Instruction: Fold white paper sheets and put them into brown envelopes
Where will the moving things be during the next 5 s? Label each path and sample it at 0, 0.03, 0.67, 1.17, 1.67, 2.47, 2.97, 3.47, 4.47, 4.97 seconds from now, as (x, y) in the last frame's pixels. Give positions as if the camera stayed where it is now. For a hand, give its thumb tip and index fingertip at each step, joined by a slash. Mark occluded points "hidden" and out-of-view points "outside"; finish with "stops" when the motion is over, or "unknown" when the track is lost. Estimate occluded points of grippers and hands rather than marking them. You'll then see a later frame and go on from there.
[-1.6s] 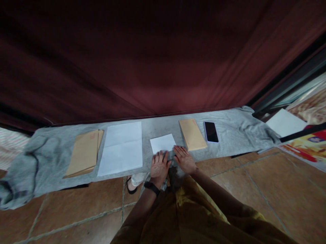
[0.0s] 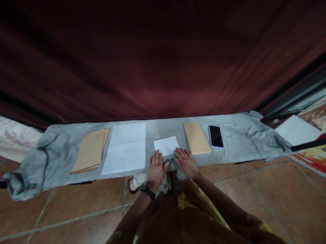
brown envelope: (90, 150) (90, 150) (90, 150) (91, 151) (91, 152) (90, 151) (90, 150) (75, 149) (139, 160) (142, 164)
left hand: (167, 163)/(162, 153) (166, 161)/(162, 152) (127, 155)/(121, 148) unknown
right hand: (177, 160)/(174, 152) (177, 159)/(174, 152) (172, 154)/(169, 148) (172, 155)/(169, 148) (172, 155)/(169, 148) (171, 155)/(169, 148) (172, 155)/(169, 147) (172, 154)/(169, 147) (156, 162)/(155, 161) (160, 164)/(159, 164)

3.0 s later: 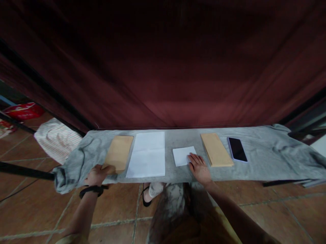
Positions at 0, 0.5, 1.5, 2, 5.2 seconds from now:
brown envelope: (118, 153) (113, 150) (162, 165) (164, 170) (166, 168)
left hand: (114, 166)/(105, 169) (132, 163)/(129, 162) unknown
right hand: (191, 164)/(188, 156) (191, 163)/(188, 156) (178, 169)/(176, 168) (182, 172)/(180, 171) unknown

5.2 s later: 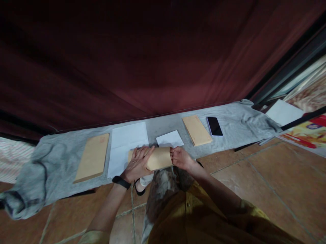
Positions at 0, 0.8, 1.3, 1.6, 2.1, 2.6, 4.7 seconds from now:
folded white paper: (170, 140) (170, 140) (169, 141) (169, 143) (180, 135) (175, 141) (177, 146)
brown envelope: (150, 159) (145, 158) (140, 157) (139, 158) (138, 158) (139, 159) (148, 161)
left hand: (151, 170)/(153, 148) (145, 169)/(146, 145) (141, 169)/(139, 147) (141, 169)/(138, 147) (141, 169)/(138, 148) (142, 169)/(140, 148) (148, 174)/(150, 149)

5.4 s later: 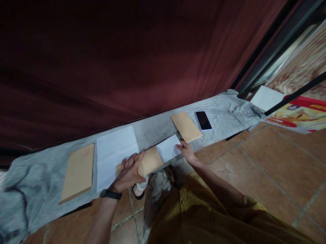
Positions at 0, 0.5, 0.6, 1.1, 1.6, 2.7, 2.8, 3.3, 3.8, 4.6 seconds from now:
brown envelope: (141, 165) (144, 162) (144, 162) (146, 160) (147, 158) (148, 154) (149, 154) (148, 155) stops
left hand: (143, 179)/(142, 153) (148, 176)/(146, 151) (149, 176)/(147, 151) (150, 174)/(148, 150) (152, 173)/(150, 149) (150, 167)/(151, 146) (151, 164)/(153, 146) (168, 167)/(168, 153) (172, 168)/(169, 158) (168, 171)/(171, 158)
right hand: (176, 146)/(177, 147) (173, 150)/(172, 152) (172, 151)/(170, 152) (173, 153)/(170, 151) (172, 154)/(170, 152) (172, 158)/(168, 158) (172, 159)/(168, 158) (172, 159)/(168, 160) (161, 157)/(157, 152) (160, 148)/(154, 143)

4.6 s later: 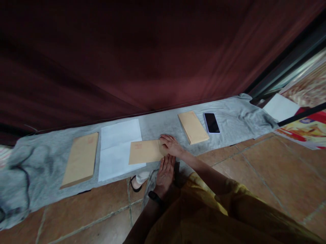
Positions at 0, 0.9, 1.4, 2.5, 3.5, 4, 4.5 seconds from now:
brown envelope: (150, 151) (164, 135) stops
left hand: (170, 170)/(175, 157) (166, 167)/(168, 154) (170, 164)/(169, 152) (169, 163)/(168, 154) (168, 156)/(168, 155) (166, 154)/(167, 155) (166, 154)/(166, 151)
right hand: (164, 146)/(159, 140) (176, 139)/(175, 140) (176, 145)/(171, 140) (180, 156)/(176, 148) (179, 150)/(176, 149) stops

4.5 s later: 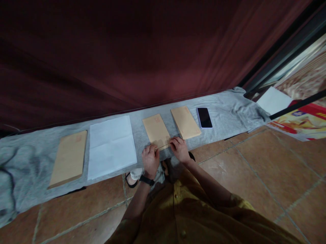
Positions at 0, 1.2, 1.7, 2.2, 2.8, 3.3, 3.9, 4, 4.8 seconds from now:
left hand: (157, 150)/(157, 148) (165, 160)/(166, 148) (165, 161)/(163, 149) (164, 161)/(159, 150) (159, 163)/(158, 151) (160, 163)/(158, 151) (169, 162)/(167, 148) (169, 162)/(168, 147) (166, 162)/(166, 149)
right hand: (171, 145)/(169, 144) (167, 157)/(164, 147) (169, 156)/(166, 146) (173, 154)/(171, 145) (164, 160)/(162, 150) (169, 156)/(166, 146) (171, 154)/(169, 145) (171, 154)/(169, 145) (170, 156)/(167, 147)

